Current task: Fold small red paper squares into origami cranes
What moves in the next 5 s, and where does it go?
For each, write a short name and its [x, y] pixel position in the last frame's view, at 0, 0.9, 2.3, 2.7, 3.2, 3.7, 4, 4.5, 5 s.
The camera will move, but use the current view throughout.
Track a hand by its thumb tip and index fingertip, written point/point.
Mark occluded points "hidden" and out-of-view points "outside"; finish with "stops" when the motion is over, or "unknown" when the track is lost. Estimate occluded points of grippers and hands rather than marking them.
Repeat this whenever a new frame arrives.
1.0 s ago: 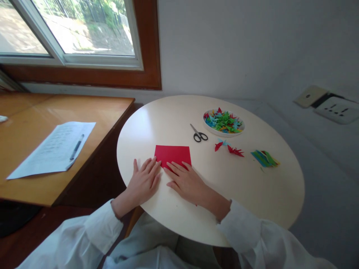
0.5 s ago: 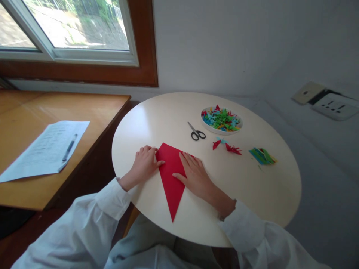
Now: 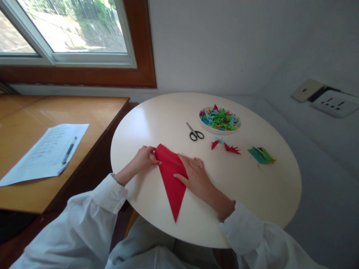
red paper sheet: [172, 173] [176, 166] stops
left hand: [161, 162]/[158, 156] [160, 166]/[161, 159] [161, 164]/[159, 168] [159, 165]/[157, 157] [164, 183]/[171, 172] [169, 193]/[168, 172] stops
right hand: [177, 173]/[176, 155] [198, 160]/[190, 160] [184, 168]/[184, 165] stops

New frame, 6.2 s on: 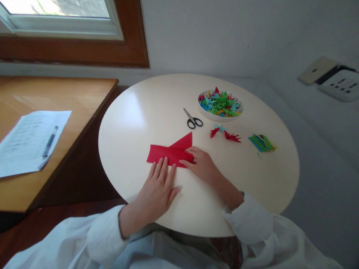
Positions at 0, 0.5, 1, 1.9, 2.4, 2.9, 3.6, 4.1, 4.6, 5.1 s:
red paper sheet: [173, 154] [174, 154] [174, 154] [175, 155] [174, 154] [172, 150] [171, 152] [172, 152] [167, 158] [173, 156]
left hand: [179, 188]/[176, 166] [184, 186]/[182, 166] [186, 185]/[187, 166] [168, 179]/[170, 165] [148, 173]/[151, 162] [147, 172]/[153, 163] [155, 164]/[161, 161] [155, 162]/[157, 162] [161, 159]/[164, 161] [153, 152]/[159, 158]
right hand: [182, 159]/[182, 157] [184, 161]/[182, 157] [186, 157]/[183, 159] [184, 159]/[182, 156] [184, 160]/[182, 156] [169, 171]/[160, 162] [168, 167]/[161, 158] [170, 163]/[165, 158] [172, 157]/[169, 160] [181, 145]/[178, 150]

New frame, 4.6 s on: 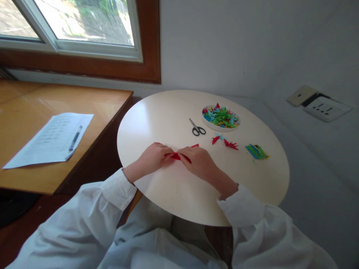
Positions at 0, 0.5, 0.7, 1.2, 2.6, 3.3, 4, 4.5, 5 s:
red paper sheet: [177, 155] [184, 151] [186, 153] [190, 159] [188, 154] [181, 157] [182, 159] stops
left hand: [172, 156]/[174, 158] [169, 147]/[172, 153] [176, 149]/[177, 154] [174, 149]/[179, 159] [180, 151]/[176, 157] [183, 145]/[179, 152] [183, 144]/[175, 154] [183, 144]/[173, 154] [186, 147]/[175, 157]
right hand: [181, 154]/[178, 157] [191, 143]/[188, 147] [189, 145]/[185, 149] [198, 147]/[195, 154] [205, 145]/[204, 152] [200, 151]/[196, 153] [197, 152]/[196, 155] [198, 151]/[198, 157] [192, 148]/[190, 145]

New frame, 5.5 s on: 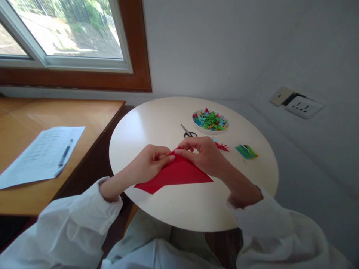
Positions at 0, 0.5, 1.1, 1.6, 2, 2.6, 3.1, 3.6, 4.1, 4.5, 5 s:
red paper sheet: [174, 172] [176, 173] [173, 177] [172, 178] [173, 176] [173, 181] [172, 178] [175, 176] [181, 172] [182, 166] [182, 163]
left hand: [176, 156]/[168, 169] [177, 159]/[168, 172] [175, 161]/[164, 174] [171, 163]/[163, 177] [170, 165]/[163, 178] [167, 173]/[159, 181] [169, 166]/[165, 179] [173, 167]/[169, 178] [172, 170]/[165, 180] [161, 170]/[160, 178] [159, 166]/[155, 178]
right hand: [177, 151]/[176, 155] [184, 147]/[183, 151] [177, 155]/[175, 160] [177, 156]/[177, 161] [181, 155]/[179, 160] [187, 161]/[185, 167] [182, 167]/[183, 160] [184, 158]/[187, 157] [185, 154]/[190, 153] [190, 148]/[195, 148] [193, 147]/[199, 145]

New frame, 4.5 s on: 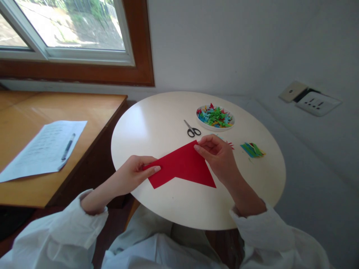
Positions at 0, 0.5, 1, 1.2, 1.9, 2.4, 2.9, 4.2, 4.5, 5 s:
red paper sheet: [185, 164] [185, 161] [185, 159] [184, 159] [183, 159] [182, 161] [182, 168] [186, 165] [191, 157] [199, 159]
left hand: [163, 167]/[162, 176] [161, 164]/[157, 176] [159, 161]/[160, 177] [159, 161]/[160, 174] [163, 156]/[164, 164] [160, 158]/[161, 165] [160, 162]/[164, 164] [171, 154]/[177, 158] [165, 155]/[170, 159] [161, 155]/[166, 160]
right hand: [194, 146]/[200, 145] [197, 144]/[204, 143] [197, 143]/[206, 142] [198, 144]/[205, 140] [199, 142]/[194, 139] [200, 144]/[190, 144] [195, 150]/[191, 149] [193, 147]/[189, 153] [204, 143]/[199, 148] [214, 144]/[207, 151]

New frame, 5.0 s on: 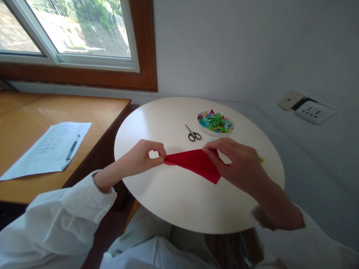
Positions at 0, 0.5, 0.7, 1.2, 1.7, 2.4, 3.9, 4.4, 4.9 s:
red paper sheet: [196, 162] [200, 163] [200, 165] [196, 163] [172, 160] [168, 156] [174, 172] [169, 161] [172, 162]
left hand: [161, 158]/[165, 162] [157, 159]/[162, 163] [156, 160]/[162, 163] [160, 145]/[156, 157] [165, 146]/[166, 146] [159, 145]/[162, 143] [165, 161]/[169, 160] [162, 154]/[158, 145] [161, 160]/[166, 152]
right hand: [211, 148]/[204, 155] [214, 151]/[207, 156] [214, 152]/[206, 157] [211, 154]/[205, 158] [191, 168]/[186, 166] [186, 168]/[186, 156] [180, 165]/[171, 159] [199, 162]/[197, 165] [194, 156]/[193, 156]

